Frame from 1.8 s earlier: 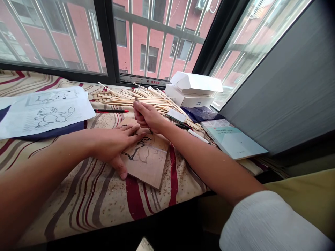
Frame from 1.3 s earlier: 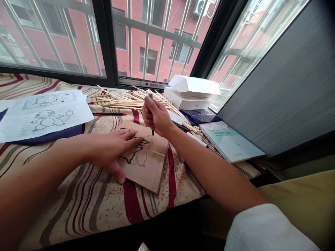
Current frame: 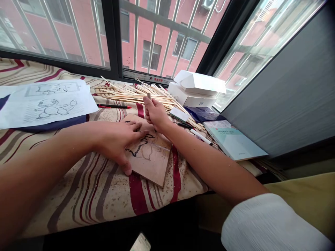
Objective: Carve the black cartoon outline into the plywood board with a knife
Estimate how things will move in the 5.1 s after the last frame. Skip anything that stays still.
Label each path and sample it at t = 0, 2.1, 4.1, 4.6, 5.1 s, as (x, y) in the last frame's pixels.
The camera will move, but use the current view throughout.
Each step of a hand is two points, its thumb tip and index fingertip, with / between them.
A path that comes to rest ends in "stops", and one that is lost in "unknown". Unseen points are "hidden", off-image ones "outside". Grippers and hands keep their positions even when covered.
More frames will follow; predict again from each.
left hand: (130, 174)/(152, 128) (134, 168)/(150, 130) stops
right hand: (140, 93)/(148, 106) (147, 90)/(148, 107) (138, 90)/(148, 106) (145, 88)/(151, 106) (151, 88)/(154, 105)

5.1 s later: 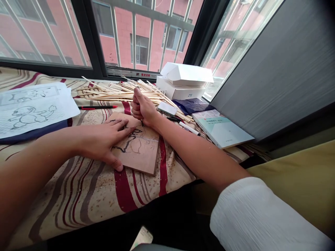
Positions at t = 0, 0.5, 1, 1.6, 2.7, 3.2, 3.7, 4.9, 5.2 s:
wood-handled carving knife: (139, 107) (138, 107) (139, 106) (128, 111) (134, 108) (139, 107) (138, 113) (127, 112) (137, 108)
left hand: (122, 167)/(137, 123) (120, 168)/(136, 125) (122, 169)/(136, 127) (123, 169)/(137, 126) (122, 166)/(138, 122) (123, 169)/(136, 124) (124, 169)/(135, 126) (130, 171)/(141, 131) (129, 171)/(141, 130)
right hand: (132, 85)/(138, 102) (130, 84)/(137, 102) (128, 82)/(138, 101) (109, 97)/(124, 112) (125, 86)/(134, 105) (129, 86)/(138, 103) (123, 88)/(134, 105) (105, 98)/(121, 109) (121, 87)/(131, 101)

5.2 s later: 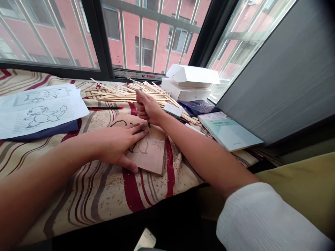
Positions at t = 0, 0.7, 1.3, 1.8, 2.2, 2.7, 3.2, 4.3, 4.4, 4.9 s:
right hand: (130, 87)/(139, 101) (145, 88)/(148, 100) (142, 84)/(148, 102) (131, 87)/(141, 104) (135, 88)/(145, 102) (127, 92)/(136, 106) (126, 90)/(135, 102) (140, 88)/(146, 103) (143, 86)/(148, 103) (138, 86)/(146, 99)

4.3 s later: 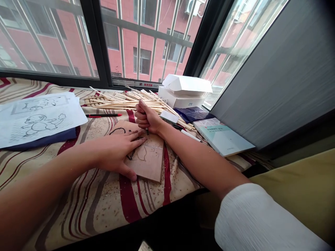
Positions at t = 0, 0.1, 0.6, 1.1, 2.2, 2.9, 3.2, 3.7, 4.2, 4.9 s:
right hand: (137, 98)/(144, 112) (140, 96)/(145, 112) (135, 96)/(143, 109) (127, 104)/(134, 114) (124, 104)/(134, 114) (135, 100)/(141, 112) (140, 97)/(146, 111) (131, 96)/(141, 112) (130, 98)/(138, 112) (134, 95)/(143, 111)

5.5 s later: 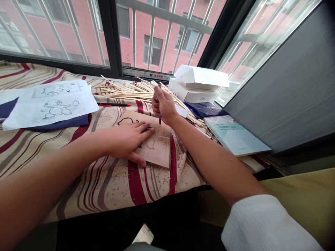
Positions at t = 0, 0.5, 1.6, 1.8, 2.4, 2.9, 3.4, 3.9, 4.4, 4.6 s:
wood-handled carving knife: (160, 105) (151, 106) (150, 109) (152, 109) (158, 109) (157, 107) (160, 100) (192, 133) stops
small white and green sanding block: (182, 111) (182, 111) (182, 111) (182, 111) (182, 111) (182, 111) (182, 111) (177, 109) (158, 108) (143, 138)
left hand: (144, 165)/(154, 129) (148, 165)/(154, 130) (149, 163)/(153, 128) (148, 162)/(153, 127) (148, 163)/(153, 128) (150, 163)/(154, 128) (160, 157)/(168, 134) (128, 112)/(133, 110) (121, 106)/(125, 105) (124, 111)/(130, 109)
right hand: (154, 79)/(159, 97) (136, 89)/(146, 104) (143, 88)/(148, 102) unknown

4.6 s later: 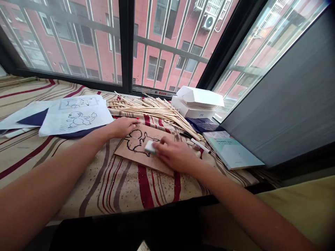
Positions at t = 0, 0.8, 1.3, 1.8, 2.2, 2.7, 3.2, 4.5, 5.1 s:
wood-handled carving knife: (194, 146) (194, 146) (194, 146) hidden hidden hidden hidden (170, 115) (162, 120)
small white and green sanding block: (151, 147) (142, 152) (135, 136) (145, 120) (152, 125) (154, 136) (167, 138) hidden hidden
left hand: (135, 123)/(139, 121) (136, 122)/(139, 121) (135, 119)/(140, 119) (130, 111)/(135, 108) (129, 108)/(131, 105) (136, 120)/(139, 116) (142, 127)/(147, 124) (150, 126)/(143, 126) (151, 173)/(163, 142)
right hand: (157, 152)/(154, 144) (151, 148)/(145, 140) (141, 140)/(138, 135) (142, 124)/(143, 121) (148, 131)/(149, 127) (161, 140)/(158, 134) (169, 146)/(167, 140) (162, 103)/(161, 110) (155, 104)/(160, 117)

